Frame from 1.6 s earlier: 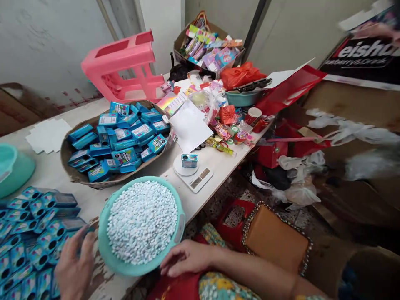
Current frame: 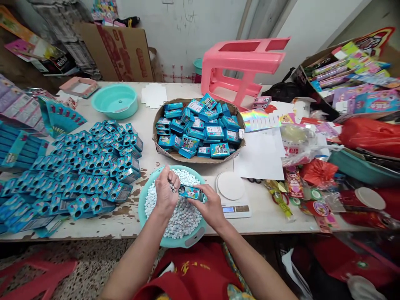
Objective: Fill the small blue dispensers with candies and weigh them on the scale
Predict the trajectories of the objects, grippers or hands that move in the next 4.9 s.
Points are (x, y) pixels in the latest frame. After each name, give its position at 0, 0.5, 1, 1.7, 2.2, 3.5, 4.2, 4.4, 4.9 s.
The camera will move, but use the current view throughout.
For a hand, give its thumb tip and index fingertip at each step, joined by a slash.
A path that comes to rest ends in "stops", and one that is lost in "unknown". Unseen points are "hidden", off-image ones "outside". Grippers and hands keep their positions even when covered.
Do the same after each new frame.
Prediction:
small blue candy dispenser: (191, 193) (240, 187) (237, 185) stops
left hand: (170, 164)/(169, 179) (175, 180)/(176, 186) (180, 170)/(179, 170) (204, 188)/(200, 183) (186, 194)/(183, 189) (236, 170)/(234, 169) (238, 172)/(235, 173) (236, 176)/(234, 176) (255, 191)/(252, 192)
right hand: (189, 199)/(192, 187) (247, 191)/(248, 184) (263, 190)/(262, 181) (276, 194)/(271, 190) (262, 197)/(259, 193) (284, 200)/(280, 194) (279, 193)/(277, 193) (277, 197)/(273, 197) (258, 192)/(251, 194)

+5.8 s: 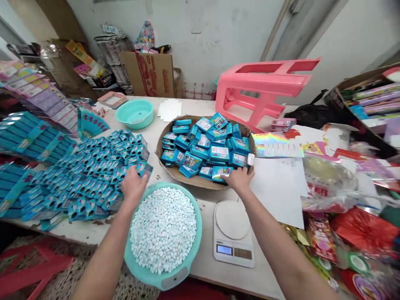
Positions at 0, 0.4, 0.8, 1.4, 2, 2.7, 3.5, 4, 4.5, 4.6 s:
small blue candy dispenser: hidden (220, 175) (227, 219) (185, 234) (199, 242) (165, 244) (171, 233) (173, 231) (175, 227) (173, 225)
left hand: (149, 175)/(140, 170) (149, 174)/(143, 169) (174, 206)/(165, 195) (186, 224)/(193, 218) (169, 213)/(166, 205) (149, 216)/(150, 218) (160, 203)/(163, 209) (158, 200)/(163, 203) (157, 207)/(165, 208) (149, 204)/(159, 204)
right hand: (221, 172)/(231, 178) (220, 177)/(225, 174) (237, 214)/(233, 211) (199, 239)/(200, 221) (195, 241)/(201, 232) (159, 249)/(162, 237) (166, 239)/(169, 227) (167, 234)/(171, 222) (168, 233)/(173, 219) (168, 235)/(175, 220)

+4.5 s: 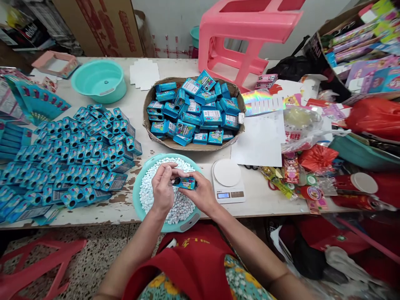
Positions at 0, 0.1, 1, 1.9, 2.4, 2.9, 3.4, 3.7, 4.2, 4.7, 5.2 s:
small blue candy dispenser: (186, 182) (184, 181) (192, 186) (182, 182) (181, 180) (181, 182) (182, 179) (218, 176) (232, 170) stops
small blue candy dispenser: (184, 133) (184, 133) (184, 133) (184, 133) (184, 133) (184, 133) (184, 133) (184, 133) (184, 127) (194, 180) (210, 182)
left hand: (169, 166)/(175, 166) (159, 166)/(168, 165) (171, 170)/(170, 173) (161, 160)/(164, 167) (161, 157)/(166, 165) (161, 157)/(166, 164) (162, 157)/(168, 162) (174, 164)/(173, 165) (189, 127)/(183, 119) (199, 171)/(192, 167) (162, 176)/(157, 172)
right hand: (180, 188)/(183, 177) (182, 189)/(185, 177) (185, 192)/(190, 182) (176, 189)/(177, 179) (176, 185)/(177, 175) (176, 186)/(176, 176) (181, 186)/(185, 174) (222, 177)/(224, 168) (241, 169)/(250, 159) (194, 189)/(203, 164) (207, 186)/(209, 178)

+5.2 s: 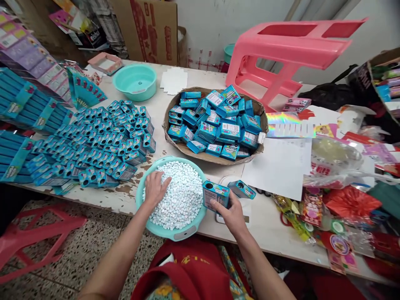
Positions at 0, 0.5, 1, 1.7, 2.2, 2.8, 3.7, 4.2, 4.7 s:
small blue candy dispenser: (216, 196) (196, 193) (185, 195) (186, 192) (185, 191) (186, 187) (197, 190) (182, 192) (182, 191)
left hand: (169, 178)/(165, 172) (173, 174)/(171, 179) (162, 175)/(163, 182) (168, 168)/(172, 177) (167, 165)/(172, 171) (169, 163)/(175, 170) (184, 176)/(183, 178) (167, 169)/(166, 170) (174, 165)/(173, 172)
right hand: (211, 199)/(215, 192) (191, 199)/(196, 189) (176, 204)/(179, 193) (180, 199)/(181, 188) (179, 195)/(181, 185) (177, 193)/(178, 183) (193, 197)/(198, 186) (178, 199)/(179, 188) (178, 196)/(181, 184)

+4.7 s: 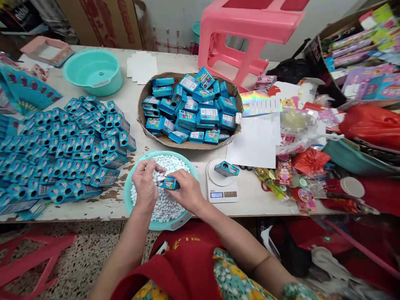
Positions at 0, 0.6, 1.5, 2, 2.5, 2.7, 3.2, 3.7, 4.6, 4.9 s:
small blue candy dispenser: (170, 183) (168, 181) (168, 179) (174, 179) (189, 181) (189, 181) (176, 182) (187, 181) (264, 192) (265, 191)
left hand: (154, 160)/(155, 167) (146, 156)/(153, 163) (143, 156)/(150, 160) (143, 156)/(151, 158) (175, 169)/(172, 171) (165, 164)/(163, 170) (154, 158)/(160, 171) (147, 158)/(154, 165) (238, 144)/(236, 154) (239, 142)/(237, 153)
right hand: (166, 189)/(166, 177) (166, 187)/(164, 175) (164, 187)/(162, 174) (169, 185)/(171, 172) (185, 188)/(188, 175) (186, 187)/(188, 175) (174, 188)/(174, 176) (188, 190)/(190, 176) (269, 196)/(270, 188) (271, 194)/(271, 186)

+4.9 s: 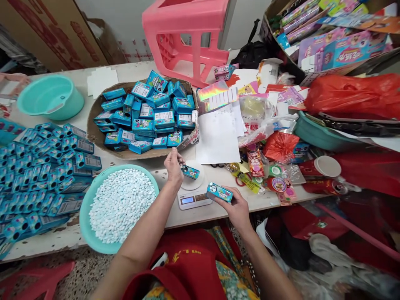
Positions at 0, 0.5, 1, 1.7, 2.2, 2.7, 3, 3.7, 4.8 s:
small blue candy dispenser: (190, 172) (190, 172) (190, 172) (162, 165) (77, 182) (85, 182) (82, 185) (82, 185) hidden
small blue candy dispenser: (219, 193) (216, 194) (214, 196) (200, 181) (190, 178) (191, 178) (191, 178) (152, 191) (62, 219)
left hand: (174, 148)/(178, 158) (159, 156)/(159, 160) (170, 175)/(169, 175) (150, 173)/(150, 170) (58, 190)/(57, 191) (77, 180)/(75, 188) (109, 174)/(109, 173) (91, 187)/(116, 181) (22, 252)/(23, 232)
right hand: (217, 198)/(221, 188) (213, 198)/(217, 188) (210, 203)/(215, 192) (197, 187)/(202, 179) (194, 183)/(204, 171) (212, 187)/(214, 181) (198, 183)/(202, 175) (139, 203)/(138, 190) (66, 231)/(81, 201)

